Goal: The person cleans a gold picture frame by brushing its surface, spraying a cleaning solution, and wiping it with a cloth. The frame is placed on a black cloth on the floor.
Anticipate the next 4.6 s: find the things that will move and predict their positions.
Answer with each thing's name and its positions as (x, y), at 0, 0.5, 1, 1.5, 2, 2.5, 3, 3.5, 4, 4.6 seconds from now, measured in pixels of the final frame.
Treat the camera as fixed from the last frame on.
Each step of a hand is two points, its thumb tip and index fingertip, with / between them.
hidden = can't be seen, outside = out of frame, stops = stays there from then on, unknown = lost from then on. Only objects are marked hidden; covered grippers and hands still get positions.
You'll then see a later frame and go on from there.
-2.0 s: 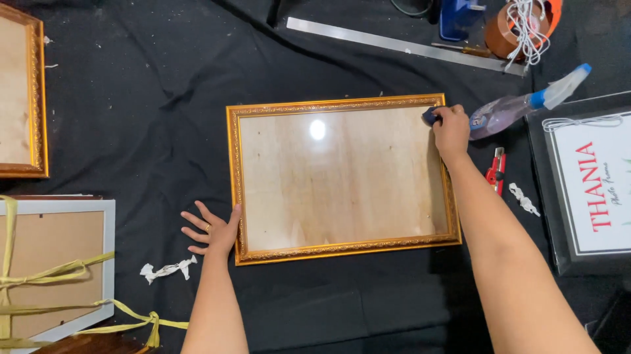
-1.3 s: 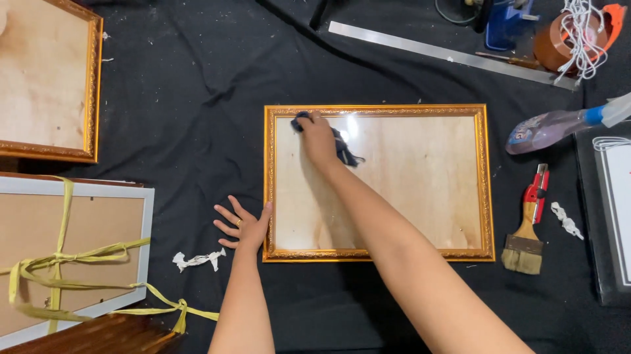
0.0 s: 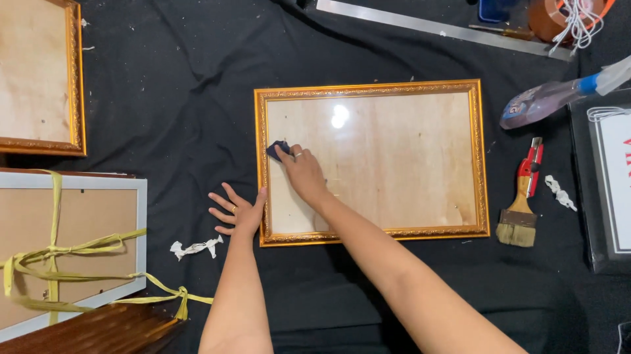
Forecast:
dark blue wiping cloth: (279, 151) (459, 155) (280, 175) (463, 162) (284, 191) (432, 182) (293, 215) (447, 181) (289, 204) (341, 225)
left hand: (265, 186)/(223, 185) (265, 184)/(223, 184) (264, 186)/(223, 184) (265, 184)/(223, 184) (265, 185)/(223, 185) (264, 185)/(224, 184) (264, 186)/(223, 185) (263, 184)/(223, 184) (263, 172)/(250, 159) (263, 174)/(250, 160)
right hand: (287, 164)/(276, 147) (460, 162)/(468, 144) (289, 186)/(277, 170) (460, 173)/(471, 155) (291, 204)/(282, 188) (427, 193)/(438, 176) (301, 224)/(296, 216) (446, 188)/(450, 176) (287, 219)/(276, 209) (329, 231)/(326, 228)

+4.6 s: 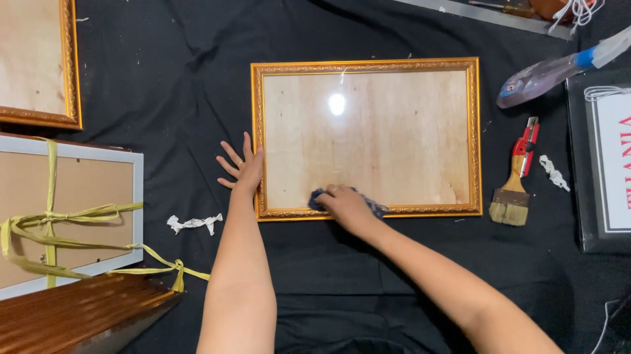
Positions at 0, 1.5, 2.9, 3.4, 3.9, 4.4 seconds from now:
dark blue wiping cloth: (335, 200) (459, 75) (312, 192) (317, 83) (326, 188) (343, 94)
right hand: (323, 206)/(321, 203) (457, 82)/(461, 69) (290, 212)/(279, 208) (310, 93)/(306, 80) (335, 192)/(321, 193) (343, 104)/(333, 91)

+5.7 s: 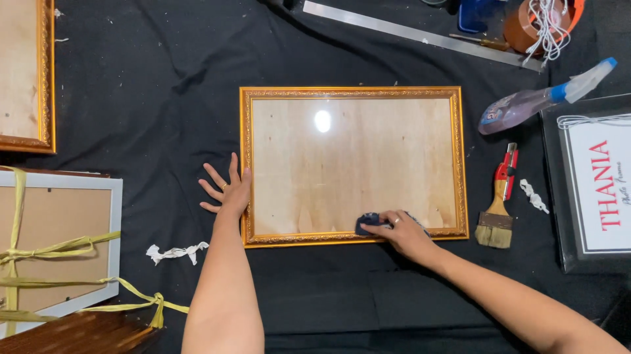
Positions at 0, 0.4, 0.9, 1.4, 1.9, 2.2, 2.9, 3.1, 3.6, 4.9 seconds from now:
dark blue wiping cloth: (374, 223) (370, 107) (383, 222) (391, 99) (402, 215) (403, 114) (411, 195) (412, 135) (422, 196) (438, 187)
right hand: (384, 230)/(364, 227) (368, 117)/(360, 104) (397, 233)/(377, 223) (398, 108)/(388, 94) (413, 228)/(399, 215) (408, 123)/(398, 110) (419, 202)/(408, 192) (414, 136)/(406, 121) (427, 207)/(418, 185) (440, 183)/(442, 163)

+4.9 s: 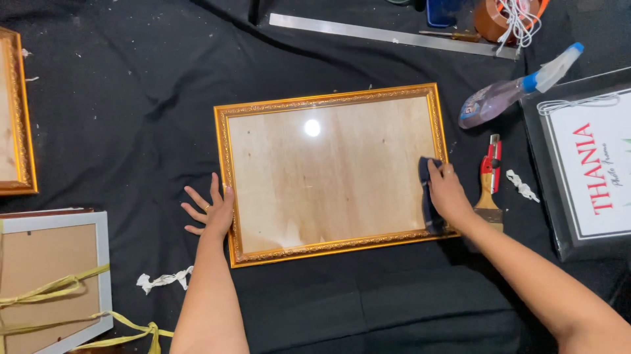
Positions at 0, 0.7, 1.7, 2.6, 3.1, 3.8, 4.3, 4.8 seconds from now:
dark blue wiping cloth: (429, 187) (395, 127) (244, 135) (323, 236) (430, 222) (412, 97) (404, 221) (377, 111)
right hand: (430, 182)/(431, 162) (404, 115)/(409, 96) (244, 146)/(229, 131) (323, 252)/(314, 247) (442, 225)/(434, 226) (424, 106)/(414, 93) (416, 225)/(402, 223) (385, 119)/(373, 106)

